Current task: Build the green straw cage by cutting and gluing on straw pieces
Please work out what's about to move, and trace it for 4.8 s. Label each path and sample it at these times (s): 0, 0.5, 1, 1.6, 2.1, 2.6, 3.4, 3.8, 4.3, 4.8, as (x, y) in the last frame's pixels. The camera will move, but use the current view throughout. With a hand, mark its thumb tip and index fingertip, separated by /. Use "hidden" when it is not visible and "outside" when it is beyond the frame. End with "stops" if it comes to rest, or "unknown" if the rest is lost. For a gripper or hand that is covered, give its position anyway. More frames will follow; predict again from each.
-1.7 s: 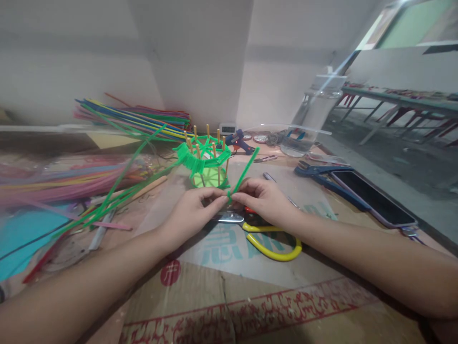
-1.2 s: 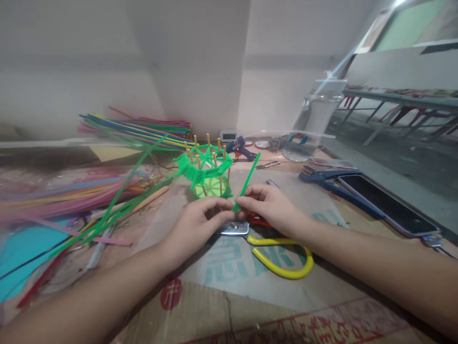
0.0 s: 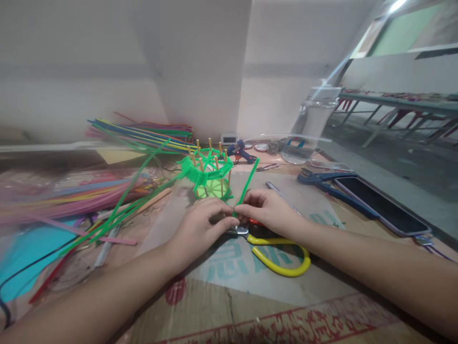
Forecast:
scissors with red and yellow handles: (258, 238) (258, 238) (258, 238) (256, 238) (253, 223) (261, 197) (253, 222) (251, 222) (253, 223) (249, 236)
long green straw: (247, 185) (249, 188) (249, 189) (237, 160) (218, 133) (214, 128) (234, 153) (237, 159) (240, 161) (241, 167)
left hand: (237, 218)/(234, 220) (234, 217)/(232, 225) (235, 216)/(235, 222) (222, 197)/(221, 213) (202, 178)/(202, 193) (192, 172)/(189, 188) (205, 196)/(203, 208) (207, 203)/(209, 210) (206, 203)/(210, 210) (206, 205)/(201, 213)
right hand: (229, 210)/(240, 214) (230, 211)/(237, 214) (228, 212)/(237, 216) (265, 243)/(241, 228) (250, 238)/(242, 222) (256, 221)/(244, 184) (248, 259)/(235, 218) (254, 256)/(236, 217) (248, 255)/(239, 220) (254, 262)/(242, 236)

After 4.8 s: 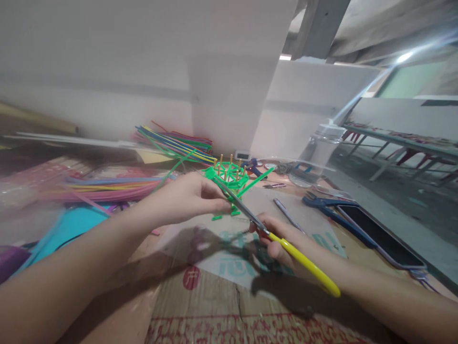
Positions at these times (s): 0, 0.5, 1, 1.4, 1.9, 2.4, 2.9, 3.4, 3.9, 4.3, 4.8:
scissors with red and yellow handles: (267, 232) (260, 236) stops
long green straw: (256, 182) (267, 211) (264, 212) (264, 213) (259, 197) (260, 205) (261, 206) (262, 207) stops
short green straw piece: hidden hidden hidden hidden (242, 213) (242, 214) (240, 214) (243, 219) stops
left hand: (230, 207)/(223, 215) (224, 191)/(217, 200) (233, 201)/(223, 211) (235, 206)/(227, 215) (244, 218)/(243, 226) (241, 217)/(242, 221) (239, 217)/(239, 224) (245, 225)/(245, 222) (245, 226)/(243, 228) (246, 226)/(243, 232) (247, 226)/(243, 232)
right hand: (269, 252)/(253, 239) (254, 248)/(246, 229) (269, 206)/(263, 209) (275, 209)/(271, 212) (257, 206)/(257, 209) (248, 213)/(252, 214) (248, 214)/(252, 215) (249, 215)/(252, 216) (245, 221)/(249, 220) (245, 223)/(248, 223) (246, 222)/(248, 224)

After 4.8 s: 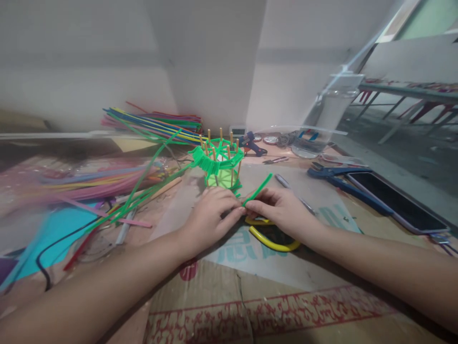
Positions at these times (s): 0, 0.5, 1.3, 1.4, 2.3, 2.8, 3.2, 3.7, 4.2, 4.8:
scissors with red and yellow handles: (255, 222) (255, 222) (255, 222) (255, 222) (255, 222) (254, 219) (262, 204) (272, 212) (271, 217) hidden
long green straw: (258, 190) (261, 191) (263, 195) (261, 193) (253, 187) (247, 167) (238, 131) (237, 137) (248, 163) (245, 169)
short green straw piece: (240, 204) (243, 202) (241, 204) (241, 202) (241, 200) (235, 186) (216, 170) (218, 165) (224, 182) (225, 184)
left hand: (245, 209)/(241, 215) (247, 211)/(243, 211) (245, 209)/(241, 216) (246, 209)/(240, 218) (243, 205)/(236, 214) (236, 189)/(230, 201) (220, 176)/(213, 190) (219, 175)/(209, 190) (217, 193)/(212, 203) (225, 192)/(219, 201)
right hand: (243, 206)/(246, 207) (244, 206)/(247, 206) (243, 205)/(247, 207) (244, 206)/(247, 206) (245, 204)/(247, 199) (270, 224)/(241, 204) (253, 221)/(248, 197) (259, 246)/(253, 199) (282, 260)/(253, 211) unknown

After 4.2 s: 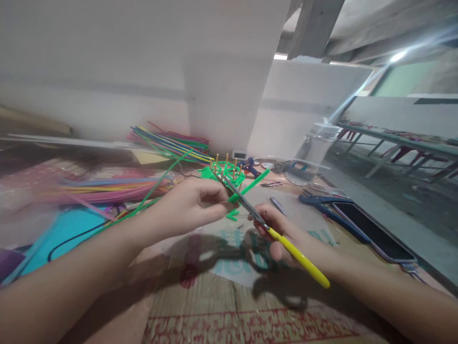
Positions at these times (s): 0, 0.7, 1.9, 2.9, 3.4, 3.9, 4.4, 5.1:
scissors with red and yellow handles: (266, 227) hidden (251, 242) (253, 248) stops
long green straw: (250, 185) (247, 190) hidden hidden (260, 199) (253, 213) stops
short green straw piece: (231, 199) (230, 201) (233, 207) (242, 222) (240, 216) stops
left hand: (225, 207)/(221, 214) (231, 207)/(224, 214) (233, 208)/(224, 218) (244, 227)/(238, 237) (244, 221)/(237, 231) stops

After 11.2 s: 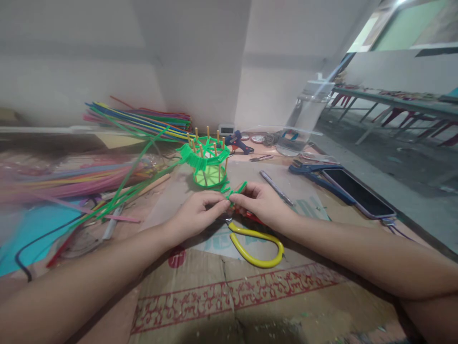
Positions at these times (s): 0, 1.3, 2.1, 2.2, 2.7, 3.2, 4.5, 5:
scissors with red and yellow handles: (239, 225) (239, 225) (239, 225) (239, 225) (237, 223) (243, 194) (246, 202) (246, 202)
long green straw: (239, 190) (240, 191) (241, 196) (241, 195) (225, 177) (208, 147) (216, 167) (218, 167)
short green straw piece: (228, 197) hidden hidden hidden (219, 183) (198, 159) (208, 174) (208, 173)
left hand: (230, 203)/(227, 217) (233, 205)/(228, 217) (234, 208)/(233, 215) (232, 206)/(232, 216) (222, 188)/(223, 199) (205, 167)/(208, 177) (212, 181)/(220, 187) (211, 182)/(215, 193)
right hand: (226, 200)/(232, 201) (225, 201)/(231, 202) (226, 202)/(231, 207) (225, 201)/(230, 205) (244, 238)/(238, 224) (239, 210)/(225, 189) (245, 224)/(233, 204) (247, 226)/(236, 208)

